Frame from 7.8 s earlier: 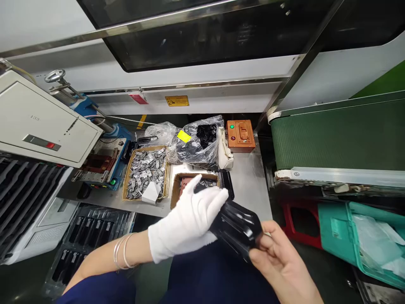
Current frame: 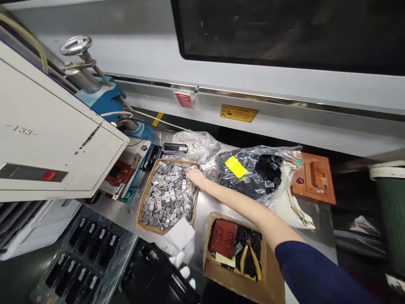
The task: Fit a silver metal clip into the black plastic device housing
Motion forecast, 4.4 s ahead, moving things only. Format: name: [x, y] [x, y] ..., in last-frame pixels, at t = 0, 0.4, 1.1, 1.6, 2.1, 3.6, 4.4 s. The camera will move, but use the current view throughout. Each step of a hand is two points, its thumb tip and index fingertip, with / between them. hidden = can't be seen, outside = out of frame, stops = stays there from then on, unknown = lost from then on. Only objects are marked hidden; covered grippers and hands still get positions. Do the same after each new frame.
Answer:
black plastic device housing: hidden hidden outside hidden outside outside [220, 257]
silver metal clip: hidden [306, 275] hidden hidden outside outside hidden
right hand: [184, 176]/[185, 176] [321, 276]/[300, 255] unknown

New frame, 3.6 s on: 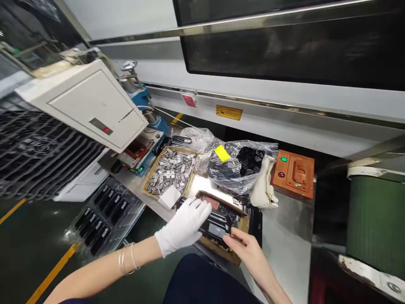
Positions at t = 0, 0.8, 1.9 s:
black plastic device housing: [211, 221] [185, 175] [183, 178]
left hand: [197, 224]/[211, 208] [180, 176]/[182, 159] [180, 179]/[182, 163]
right hand: [223, 234]/[231, 249] [197, 183]/[199, 179] [191, 188]/[195, 184]

